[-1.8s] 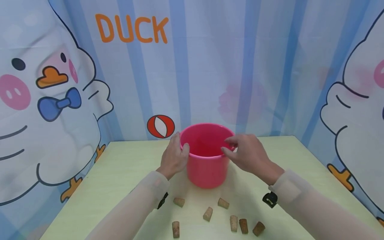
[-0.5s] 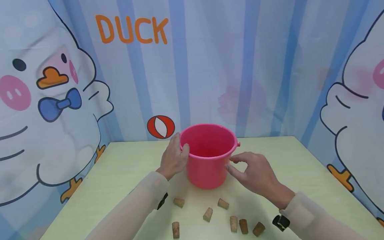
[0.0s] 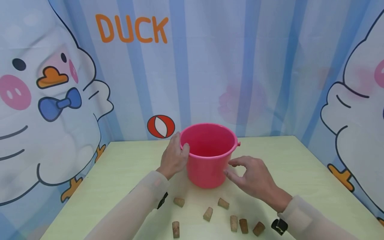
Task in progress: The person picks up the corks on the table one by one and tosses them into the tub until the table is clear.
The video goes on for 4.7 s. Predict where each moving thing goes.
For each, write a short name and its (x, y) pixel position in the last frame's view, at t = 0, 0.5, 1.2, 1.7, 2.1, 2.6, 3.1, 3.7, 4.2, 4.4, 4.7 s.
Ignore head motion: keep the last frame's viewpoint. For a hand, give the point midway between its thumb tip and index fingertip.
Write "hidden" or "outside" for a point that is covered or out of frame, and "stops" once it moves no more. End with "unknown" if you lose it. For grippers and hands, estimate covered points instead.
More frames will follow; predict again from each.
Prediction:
right hand: (223, 163) (224, 167) (221, 174) (220, 180) (219, 185) (219, 191) (220, 196) (222, 201) (222, 200) (221, 199) (221, 195)

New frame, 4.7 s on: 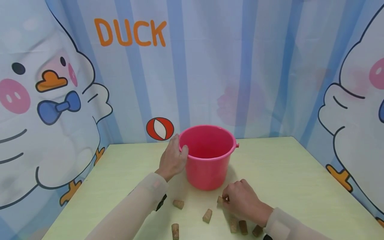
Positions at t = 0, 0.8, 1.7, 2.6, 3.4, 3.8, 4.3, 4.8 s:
light tan cork: (221, 201) (223, 189) (224, 179) (223, 167) (223, 155) (220, 149) (217, 146) (216, 145)
right hand: (220, 196) (219, 186) (220, 177) (220, 166) (220, 156) (218, 150) (214, 148) (213, 145)

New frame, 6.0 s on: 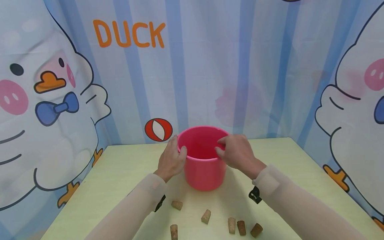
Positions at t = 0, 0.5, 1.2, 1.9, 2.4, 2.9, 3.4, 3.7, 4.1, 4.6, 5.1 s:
right hand: (215, 145) (216, 145) (217, 151) (220, 159) (223, 168) (225, 176) (227, 184) (228, 190) (230, 196) (231, 204) (234, 214)

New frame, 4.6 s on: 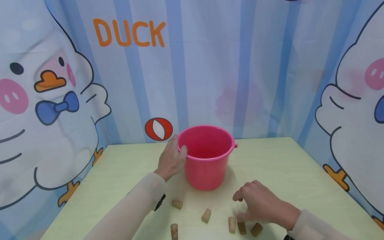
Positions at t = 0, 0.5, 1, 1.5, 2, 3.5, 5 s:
dark brown cork: (242, 227) (242, 227) (242, 227) (241, 225) (240, 217) (231, 187) (227, 161)
right hand: (231, 203) (235, 213) (238, 217) (240, 218) (236, 213) (224, 188) (222, 161)

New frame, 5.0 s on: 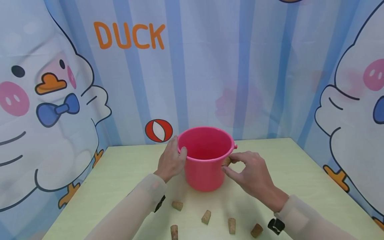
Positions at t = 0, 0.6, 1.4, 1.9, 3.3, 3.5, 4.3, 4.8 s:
dark brown cork: (226, 162) (225, 153) (220, 146) (218, 144) hidden hidden hidden hidden
right hand: (221, 162) (220, 155) (215, 149) (213, 148) (212, 145) (213, 144) (218, 149) (221, 155)

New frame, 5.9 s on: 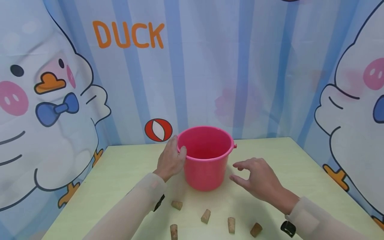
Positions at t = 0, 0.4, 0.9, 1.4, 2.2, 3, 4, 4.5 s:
stubby brown cork: (256, 230) (256, 230) (256, 230) (256, 230) (256, 230) (255, 230) (252, 225) (249, 217)
right hand: (228, 169) (230, 175) (232, 184) (236, 194) (242, 213) (249, 223) (247, 218) (242, 213)

